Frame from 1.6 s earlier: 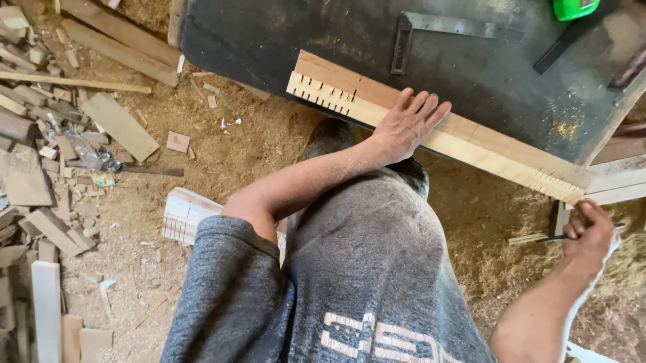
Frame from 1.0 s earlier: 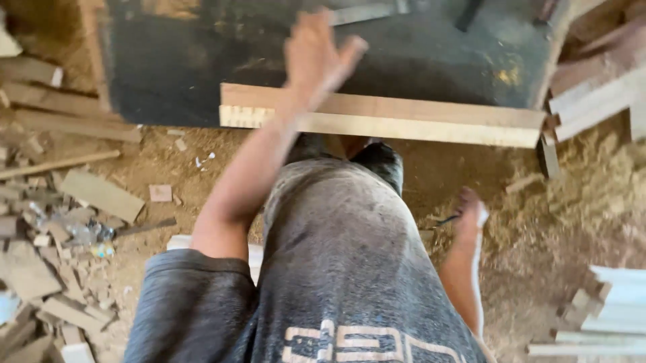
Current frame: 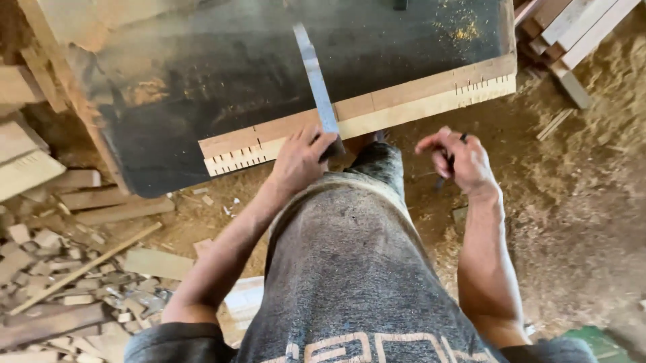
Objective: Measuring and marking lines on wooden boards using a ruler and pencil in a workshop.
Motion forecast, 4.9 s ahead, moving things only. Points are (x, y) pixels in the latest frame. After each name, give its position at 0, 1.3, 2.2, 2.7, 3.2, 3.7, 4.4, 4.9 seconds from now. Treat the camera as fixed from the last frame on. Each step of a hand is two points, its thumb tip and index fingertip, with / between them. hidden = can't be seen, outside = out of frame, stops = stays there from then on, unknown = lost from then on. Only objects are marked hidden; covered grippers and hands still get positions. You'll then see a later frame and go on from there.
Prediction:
metal try square: (321, 99) (320, 94) (360, 87) (358, 85) (333, 85) (290, 52) (290, 52) hidden
black marking pen: (451, 161) (364, 140) (412, 144) (405, 134) (427, 151) (398, 122) (358, 200) (329, 346)
pale board with many grooves: (363, 124) (363, 124) (363, 124) (363, 124) (363, 124) (354, 126) (335, 165) (338, 246)
left hand: (328, 155)/(336, 137) (333, 160)/(334, 123) (364, 152)/(370, 112) (363, 152)/(371, 112) (324, 108)/(331, 89) (364, 153)/(340, 97) (347, 212)/(343, 200) (343, 317)/(337, 326)
right hand: (443, 132)/(423, 146) (357, 138)/(351, 134) (404, 142)/(399, 134) (399, 132)/(394, 125) (417, 154)/(397, 151) (402, 126)/(373, 133) (351, 215)/(345, 220) (332, 353)/(330, 347)

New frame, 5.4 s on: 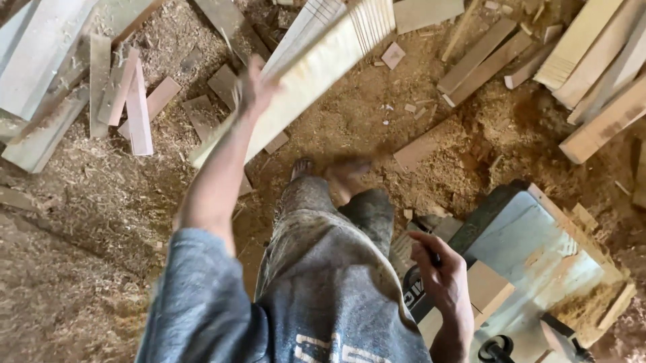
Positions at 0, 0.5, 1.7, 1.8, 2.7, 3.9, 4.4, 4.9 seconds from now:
black marking pen: (430, 252) (483, 198) (640, 87) (607, 75) (565, 73) hidden hidden (354, 330)
pale board with many grooves: (295, 86) (295, 38) stops
pale board with six and three grooves: (579, 40) (579, 40) (579, 40) (579, 40) (586, 34) (553, 143) (440, 244) (425, 330)
left hand: (281, 79)/(262, 59) (304, 164)/(299, 165) (557, 60)/(556, 45) (560, 56)/(556, 47) (587, 22)/(560, 33) (607, 109)/(602, 136) (493, 224)/(486, 255) (444, 315)/(446, 339)
right hand: (417, 248)/(409, 235) (467, 189)/(457, 183) (634, 68)/(633, 75) (604, 63)/(601, 71) (564, 64)/(562, 70) (512, 182)/(512, 165) (387, 283)/(403, 267) outside/(362, 356)

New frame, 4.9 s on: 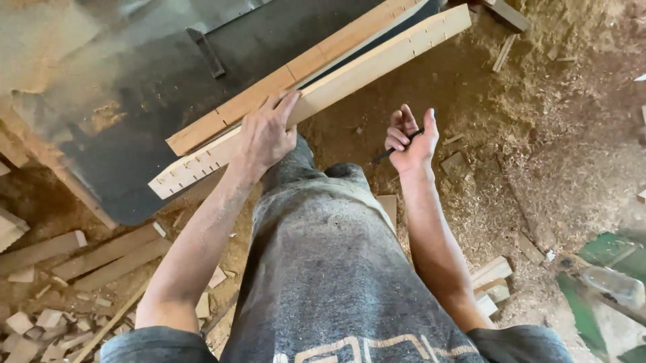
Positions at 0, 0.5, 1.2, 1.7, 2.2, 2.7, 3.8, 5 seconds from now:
metal try square: (220, 32) (220, 32) (220, 32) (220, 32) (220, 32) (220, 32) (220, 32) (235, 22)
black marking pen: (399, 145) (449, 59) (467, 27) (466, 27) (470, 26) (467, 31) (468, 23) (483, 36)
pale board with six and three grooves: (315, 99) (318, 89) (322, 87) (321, 87) (324, 88) (312, 97) (314, 89) (330, 76)
brown board with pencil lines: (301, 69) (301, 69) (324, 73) (322, 72) (324, 71) (304, 87) (308, 76) (322, 57)
left hand: (291, 126)/(300, 95) (298, 107)/(280, 57) (196, 157)/(176, 157) (198, 155)/(178, 155) (198, 156)/(179, 154) (201, 153)/(182, 151) (202, 152)/(183, 153) (223, 46)/(202, 43)
right hand: (432, 111)/(404, 108) (443, 23)/(438, 31) (443, 6)/outside (447, 8)/outside (448, 7)/outside (446, 7)/outside outside (464, 11)/(469, 4)

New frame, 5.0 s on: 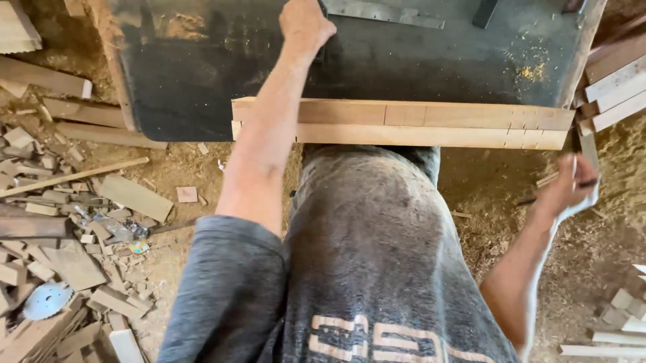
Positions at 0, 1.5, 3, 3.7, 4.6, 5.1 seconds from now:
metal try square: (358, 12) (378, 90) (414, 100) (409, 99) (349, 30) (345, 40)
black marking pen: (557, 193) (436, 203) (431, 213) (449, 168) (437, 188) (530, 133)
pale board with six and three grooves: (398, 135) (398, 135) (398, 135) (398, 135) (398, 135) (384, 131)
left hand: (332, 29)/(314, 11) (359, 155)/(377, 121) (399, 157)/(415, 124) (393, 154)/(413, 124) (314, 30)/(324, 30) (393, 156)/(398, 101)
right hand: (560, 160)/(569, 157) (431, 201)/(428, 191) (420, 201)/(414, 198) (445, 163)/(440, 152) (430, 188)/(413, 172) (508, 143)/(491, 130)

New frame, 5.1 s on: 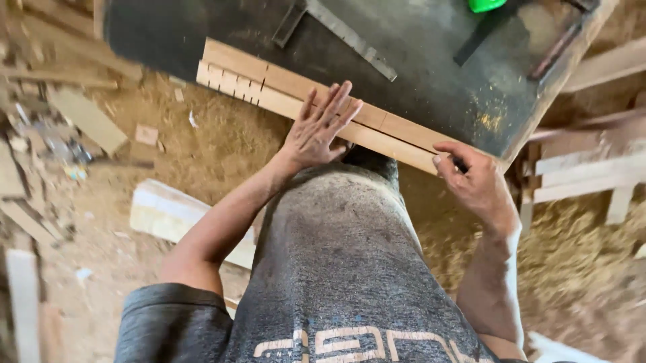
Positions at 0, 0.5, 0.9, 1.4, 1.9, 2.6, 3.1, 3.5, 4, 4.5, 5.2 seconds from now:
black marking pen: (457, 162) (365, 182) (236, 261) (166, 258) (56, 196) outside outside outside outside (23, 52) (93, 130)
pale board with six and three grooves: (348, 129) (332, 151) (271, 222) (207, 226) (169, 244) stops
reddish grooved board: outside outside outside outside outside outside outside outside outside outside (42, 2)
left hand: (345, 151)/(361, 99) (315, 177)/(317, 173) (243, 260)/(230, 252) (176, 287)/(152, 307) (209, 221)/(205, 222) (3, 67)/(25, 80) (71, 60)/(60, 52) (60, 58)/(55, 49) outside outside outside
right hand: (438, 165)/(429, 150) (347, 190)/(336, 174) (232, 271)/(220, 262) (170, 272)/(172, 259) (57, 208)/(59, 199) outside outside outside outside (2, 60)/(18, 58) (99, 67)/(93, 84)

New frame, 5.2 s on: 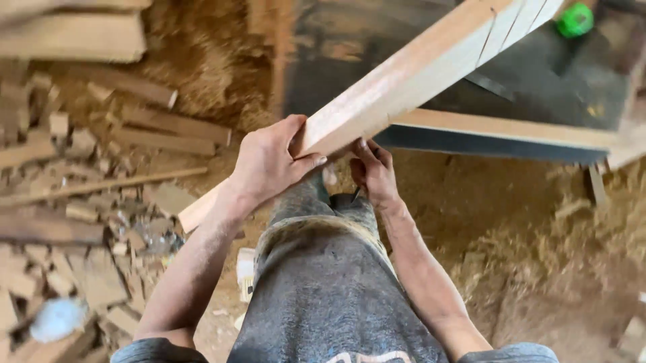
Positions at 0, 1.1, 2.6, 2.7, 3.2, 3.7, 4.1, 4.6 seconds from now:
black marking pen: (358, 190) (603, 216) outside outside (637, 164) (642, 165) (643, 166) outside
reddish grooved board: (378, 101) (538, 117) (530, 120) stops
brown board with pencil lines: (485, 125) (485, 125) (483, 134) (484, 134) (489, 132) (494, 133) (495, 133) (480, 137)
left hand: (320, 164)/(310, 126) (503, 148)/(516, 107) (415, 121)/(393, 114) (419, 120)/(400, 113) (409, 121)/(383, 112) (420, 125)/(391, 114) (418, 125)/(387, 115) (406, 125)/(385, 117)
right hand: (362, 140)/(352, 155) (608, 191)/(599, 186) (641, 141)/(643, 140) (640, 140)/(643, 140) (632, 139)/(637, 137) (632, 141)/(639, 139) (633, 140)/(641, 140) (641, 142)/(644, 142)

